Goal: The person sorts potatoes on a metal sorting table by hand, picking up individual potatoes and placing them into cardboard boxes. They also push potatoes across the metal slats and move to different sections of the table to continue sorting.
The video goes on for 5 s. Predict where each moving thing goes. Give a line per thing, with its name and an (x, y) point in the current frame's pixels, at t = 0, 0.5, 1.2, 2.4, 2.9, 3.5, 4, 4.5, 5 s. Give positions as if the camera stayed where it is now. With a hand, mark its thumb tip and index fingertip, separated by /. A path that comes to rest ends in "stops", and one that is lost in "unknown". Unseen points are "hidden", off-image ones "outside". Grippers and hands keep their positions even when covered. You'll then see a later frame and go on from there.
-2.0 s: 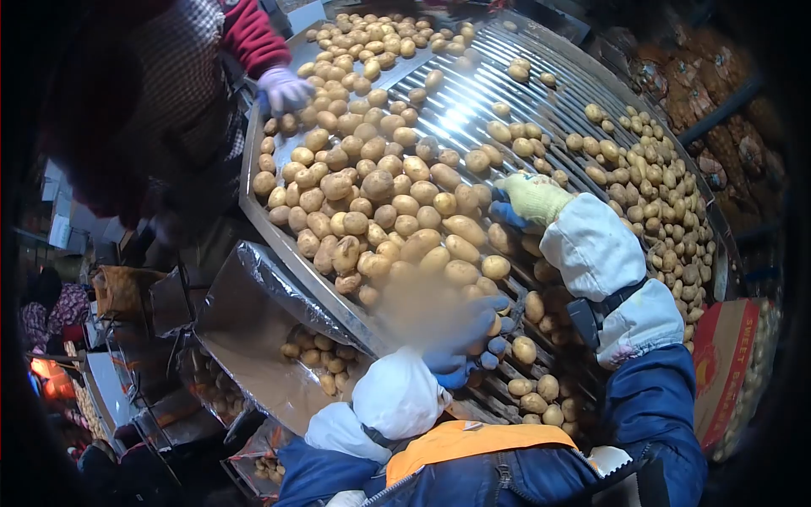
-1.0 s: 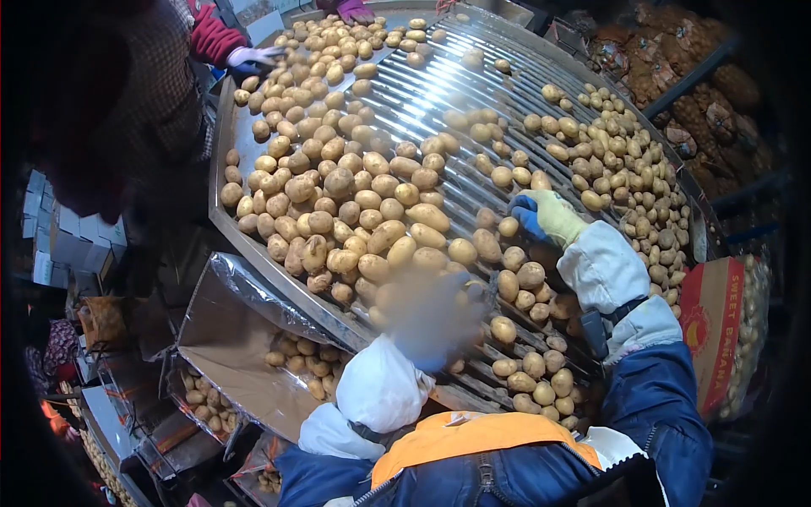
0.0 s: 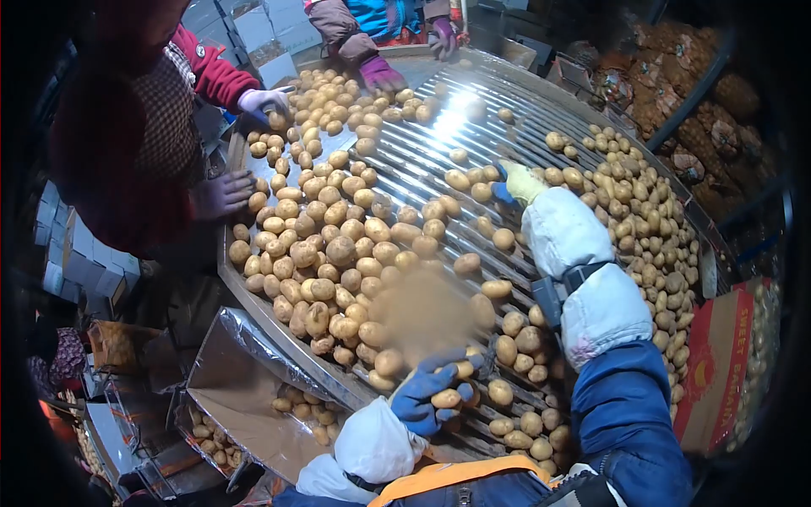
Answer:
handful of small potatoes: (452, 385) (373, 423) (272, 454) hidden hidden hidden hidden hidden hidden
left hand: (442, 372)/(459, 350) (422, 347)/(448, 337) (240, 446)/(259, 438) (440, 399)/(468, 359) (392, 264)/(388, 242) (443, 439)/(437, 434) (369, 349)/(358, 315) (266, 363)/(269, 345) (370, 436)/(380, 423)
right hand: (494, 184)/(498, 160) (489, 239)/(480, 216) (405, 399)/(396, 368) (522, 403)/(548, 363) (534, 392)/(543, 362) (378, 412)/(378, 356) (517, 347)/(530, 309) (384, 333)/(380, 308) (389, 325)/(395, 289)

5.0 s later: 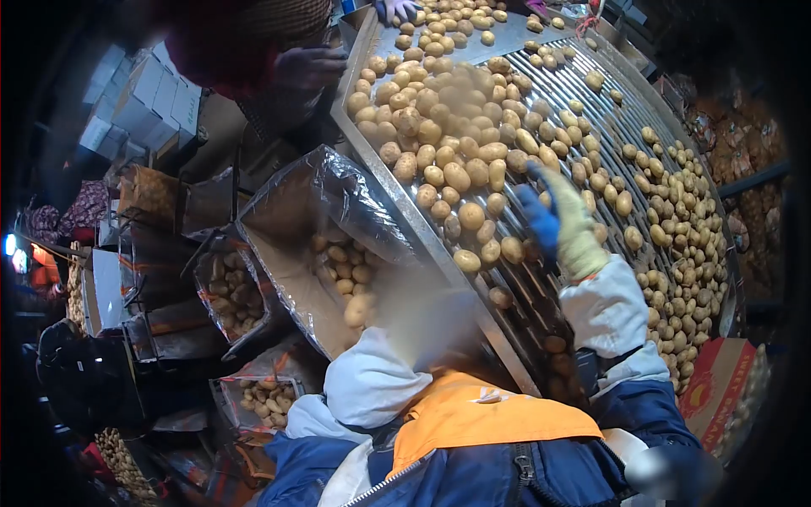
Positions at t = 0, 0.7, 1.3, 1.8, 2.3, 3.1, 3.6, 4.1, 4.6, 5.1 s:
left hand: (461, 300)/(465, 294) (496, 304)/(499, 296) (495, 308)/(496, 296) (448, 231)/(463, 217) (258, 321)/(288, 318) (489, 374)/(503, 339) (535, 299)/(546, 269) (546, 328)/(566, 299) (524, 296)/(534, 275) (524, 307)/(537, 290)
right hand: (523, 191)/(534, 164) (438, 188)/(423, 162) (423, 126)/(412, 114) (473, 216)/(469, 179) (482, 234)/(477, 206) (651, 335)/(677, 317) (552, 309)/(578, 274) (592, 371)/(614, 342) (621, 299)/(631, 274) (557, 271)/(557, 253)

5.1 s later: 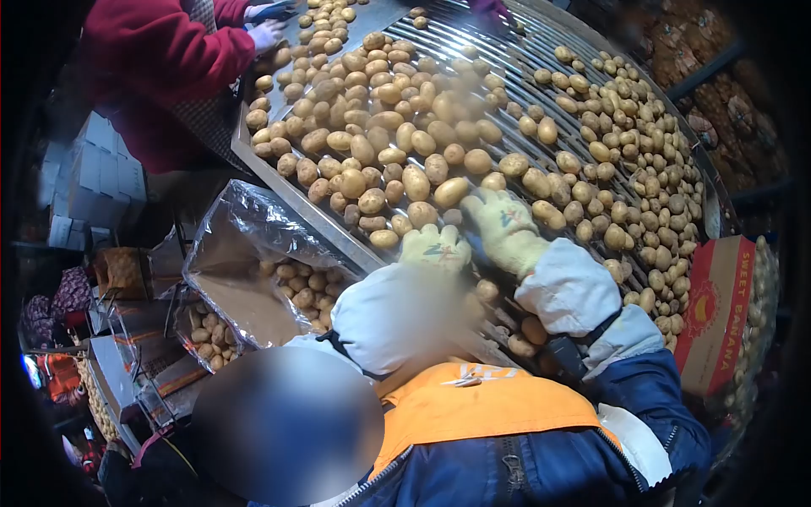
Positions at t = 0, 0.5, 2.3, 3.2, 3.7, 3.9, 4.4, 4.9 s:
small brown potato: hidden hidden (438, 231) (238, 429) hidden hidden hidden hidden
left hand: (450, 272)/(459, 251) (353, 232)/(389, 226) (443, 232)/(462, 211) (226, 423)/(228, 414) (430, 311)/(424, 263) (570, 346)/(596, 343) (571, 219)/(584, 207) (466, 84)/(460, 56)
right hand: (477, 225)/(472, 206) (449, 199)/(439, 189) (646, 235)/(652, 225) (498, 146)/(511, 124) (629, 190)/(619, 179) (704, 251)/(695, 249) (678, 210)/(680, 213) (600, 71)/(589, 72)

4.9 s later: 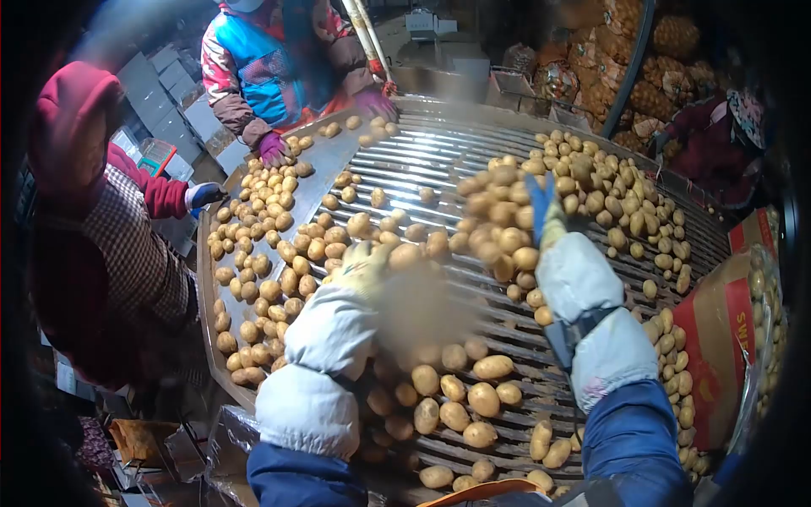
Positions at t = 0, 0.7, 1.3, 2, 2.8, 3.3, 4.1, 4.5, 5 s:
left hand: (404, 279)/(390, 242) (567, 456)/(593, 431) (622, 421)/(645, 403) (423, 303)/(428, 268) (391, 367)/(370, 330) (376, 394)/(364, 370) (392, 366)/(433, 357) (468, 449)/(438, 433) (447, 329)/(412, 279)
right hand: (541, 179)/(530, 180) (663, 387)/(666, 374) (689, 381)/(669, 386) (501, 209)/(493, 213) (519, 187)/(506, 165) (472, 309)/(475, 277) (456, 413)/(455, 403) (508, 477)/(554, 433) (457, 409)/(453, 363)

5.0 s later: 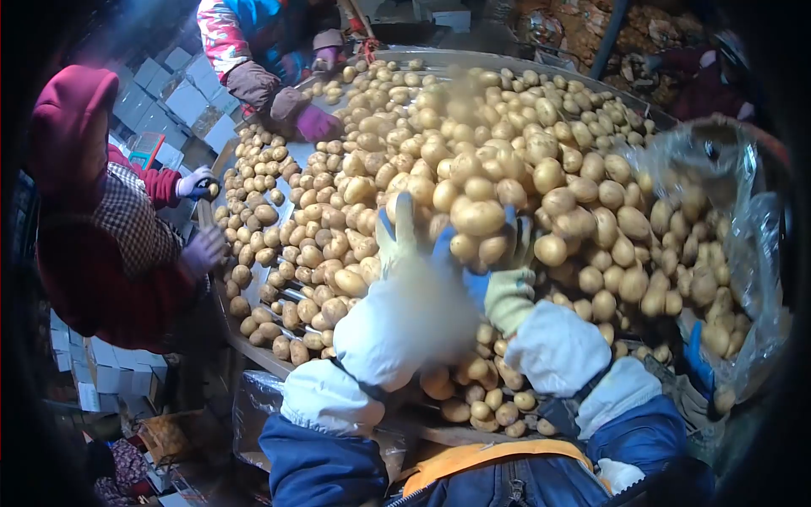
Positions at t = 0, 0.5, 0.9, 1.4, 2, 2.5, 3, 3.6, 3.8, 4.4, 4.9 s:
left hand: (458, 248)/(421, 199) (429, 199)/(413, 170) (411, 220)/(408, 204) (520, 381)/(512, 320) (481, 263)/(445, 224) (438, 247)/(422, 214) (407, 251)/(390, 221) (463, 341)/(463, 290) (481, 351)/(467, 295) (481, 347)/(466, 293) (448, 290)/(431, 265)
right hand: (478, 323)/(468, 277) (431, 154)/(428, 140) (406, 178)/(415, 140) (562, 361)/(564, 318) (469, 176)/(443, 157) (460, 143)/(452, 112) (566, 350)/(582, 296) (534, 328)/(541, 276) (620, 321)/(611, 296) (577, 224)/(564, 182) (521, 237)/(518, 195)

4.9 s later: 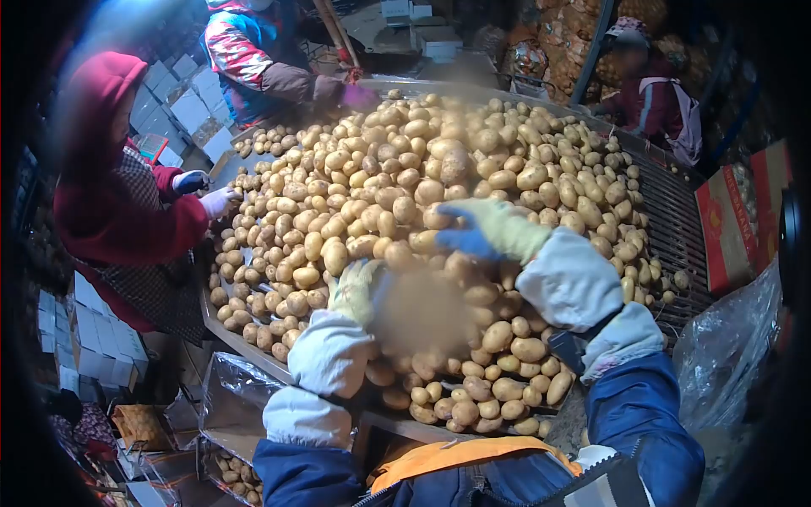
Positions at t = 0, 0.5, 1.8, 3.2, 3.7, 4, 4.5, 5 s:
left hand: (388, 286)/(376, 264) (378, 322)/(376, 304) (397, 417)/(356, 381) (300, 439)/(278, 420) (333, 326)/(324, 306) (308, 308)/(299, 295) (325, 263)/(314, 228) (328, 274)/(331, 241)
right hand: (444, 236)/(448, 203) (431, 182)/(432, 156) (394, 380)/(350, 356) (424, 376)/(401, 337) (370, 343)/(341, 319) (376, 308)/(349, 274) (392, 284)/(373, 266) (368, 221)/(359, 216)

